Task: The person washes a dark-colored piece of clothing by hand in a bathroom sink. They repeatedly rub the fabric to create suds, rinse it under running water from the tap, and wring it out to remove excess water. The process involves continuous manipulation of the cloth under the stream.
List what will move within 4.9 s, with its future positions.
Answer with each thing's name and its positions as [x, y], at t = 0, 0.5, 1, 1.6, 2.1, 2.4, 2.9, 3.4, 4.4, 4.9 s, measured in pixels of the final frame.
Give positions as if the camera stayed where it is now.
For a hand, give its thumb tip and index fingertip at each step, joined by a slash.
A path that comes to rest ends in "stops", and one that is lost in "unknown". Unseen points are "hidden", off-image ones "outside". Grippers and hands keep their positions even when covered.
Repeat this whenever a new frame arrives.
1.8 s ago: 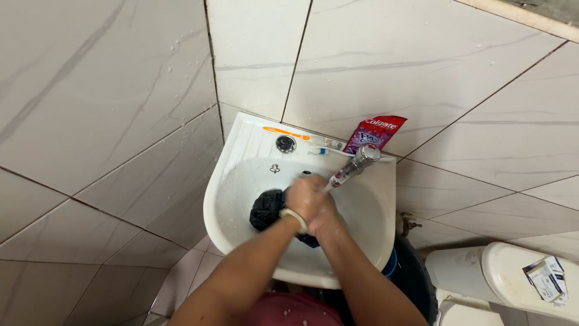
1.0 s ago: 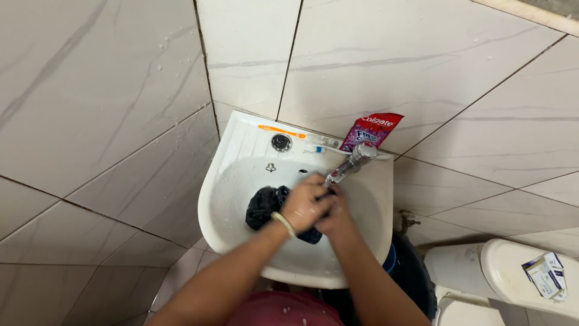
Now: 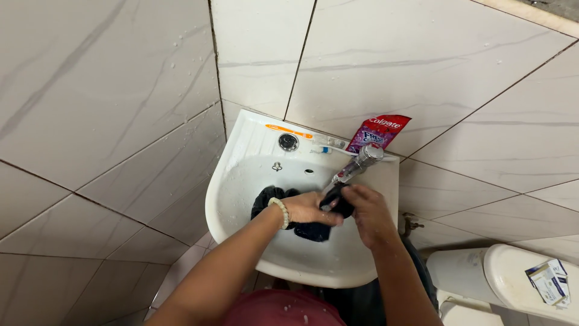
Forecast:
dark navy garment: [306, 217] [280, 208] [314, 201] [312, 209] [329, 202] [328, 209] [315, 194] [323, 215] [304, 209] [310, 208]
left hand: [338, 223]/[325, 214] [321, 181]/[320, 185] [309, 197]/[295, 185] [325, 192]/[323, 189] [321, 220]/[327, 185] [323, 226]/[333, 198] [322, 187]/[312, 181] [341, 214]/[346, 219] [317, 186]/[319, 184] [309, 197]/[316, 183]
right hand: [349, 191]/[342, 194] [325, 191]/[310, 189] [366, 180]/[358, 183] [319, 216]/[324, 191] [356, 201]/[347, 192] [330, 185]/[311, 190] [325, 177]/[315, 179] [283, 226]/[293, 232] [312, 211]/[314, 196] [343, 188]/[339, 187]

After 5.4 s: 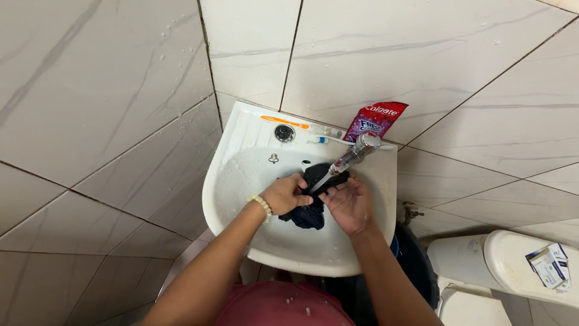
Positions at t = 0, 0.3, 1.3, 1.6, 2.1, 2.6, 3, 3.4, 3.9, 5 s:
dark navy garment: [312, 197] [309, 198] [307, 200] [303, 207] [299, 196] [306, 210] [312, 213] [330, 203] [311, 208] [285, 204]
left hand: [311, 201]/[302, 187] [306, 178]/[304, 187] [315, 192]/[308, 165] [324, 199]/[327, 189] [347, 194]/[338, 192] [324, 182]/[324, 182] [318, 180]/[316, 187] [328, 206]/[325, 194] [321, 171]/[312, 177] [321, 175]/[317, 180]
right hand: [350, 180]/[348, 176] [355, 172]/[335, 167] [339, 184]/[329, 176] [319, 200]/[324, 190] [335, 181]/[324, 180] [322, 184]/[309, 186] [321, 199]/[320, 196] [387, 183]/[377, 186] [319, 186]/[313, 190] [318, 182]/[307, 181]

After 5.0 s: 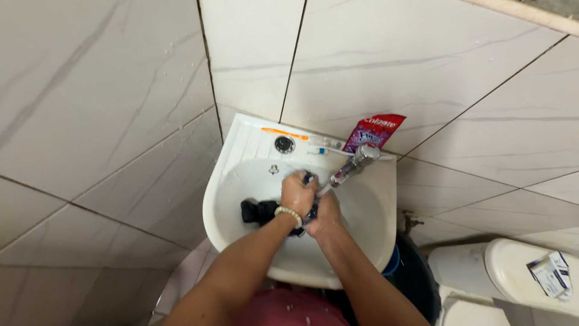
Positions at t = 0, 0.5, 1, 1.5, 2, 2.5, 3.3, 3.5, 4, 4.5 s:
dark navy garment: [285, 211] [299, 214] [298, 214] [290, 215] [280, 209] [304, 216] [288, 210] [281, 209] [295, 214] [312, 207]
left hand: [321, 182]/[317, 187] [307, 196]/[300, 177] [301, 177]/[305, 179] [325, 191]/[317, 192] [334, 197]/[328, 195] [306, 176]/[300, 186] [326, 180]/[320, 189] [328, 194]/[329, 192] [315, 179]/[306, 182] [318, 210]/[324, 201]
right hand: [317, 188]/[307, 187] [342, 197]/[337, 192] [344, 199]/[341, 188] [320, 209]/[321, 195] [317, 185]/[305, 184] [331, 192]/[321, 196] [319, 190]/[304, 190] [317, 188]/[308, 189] [317, 194]/[315, 193] [391, 198]/[372, 197]

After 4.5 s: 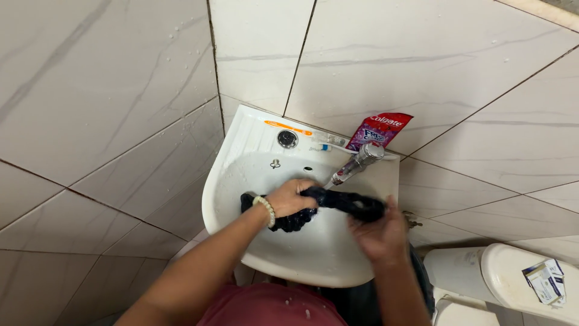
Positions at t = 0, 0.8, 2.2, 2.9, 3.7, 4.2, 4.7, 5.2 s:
dark navy garment: [312, 203] [319, 207] [319, 198] [250, 139] [300, 207] [318, 214] [289, 220] [318, 214]
left hand: [318, 206]/[325, 198] [265, 220]/[269, 196] [330, 205]/[319, 178] [292, 123]/[300, 130] [306, 182]/[299, 186] [317, 216]/[311, 202] [341, 196]/[331, 202] [315, 238]/[325, 227]
right hand: [392, 198]/[372, 196] [373, 182]/[379, 184] [324, 184]/[306, 184] [232, 160]/[229, 158] [314, 194]/[313, 188] [340, 188]/[336, 186] [329, 183]/[318, 187] [361, 202]/[362, 191]

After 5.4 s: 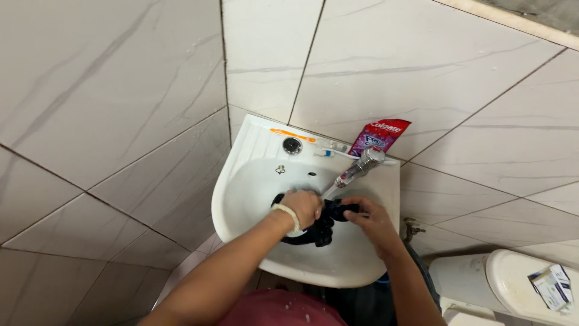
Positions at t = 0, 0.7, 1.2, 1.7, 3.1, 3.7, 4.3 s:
dark navy garment: [317, 221] [322, 205] [325, 208] [318, 212] [310, 216] stops
left hand: [315, 219]/[320, 217] [338, 200]/[350, 170] [329, 200]/[322, 178] [318, 236]/[338, 206] [316, 201]/[314, 196] [314, 180]/[323, 187] [328, 110]/[332, 121]
right hand: [345, 214]/[344, 201] [340, 195]/[340, 185] [358, 200]/[354, 204] [323, 189]/[306, 197] [327, 201]/[320, 204] [338, 192]/[328, 185] [350, 135]/[334, 120]

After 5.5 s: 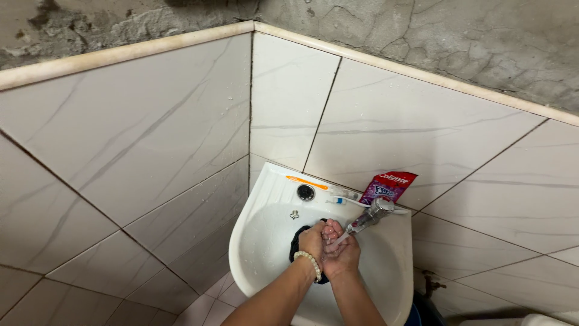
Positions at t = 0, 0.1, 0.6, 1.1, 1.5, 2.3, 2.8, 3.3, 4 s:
dark navy garment: [305, 251] [305, 251] [305, 251] [305, 251] [305, 251] [309, 241] [309, 232] [331, 221] [316, 218]
left hand: [322, 221]/[329, 230] [322, 221]/[327, 229] [205, 129]/[216, 130] [331, 223]/[332, 225] [356, 233]/[365, 240] [353, 240]/[348, 239] [353, 246]/[346, 251] [327, 235]/[323, 251] [330, 231]/[326, 230]
right hand: [345, 230]/[332, 221] [347, 232]/[334, 224] [290, 146]/[273, 134] [355, 227]/[349, 232] [361, 245]/[354, 244] [338, 229]/[331, 233] [319, 257]/[322, 256] [404, 223]/[371, 218] [360, 243]/[344, 248]

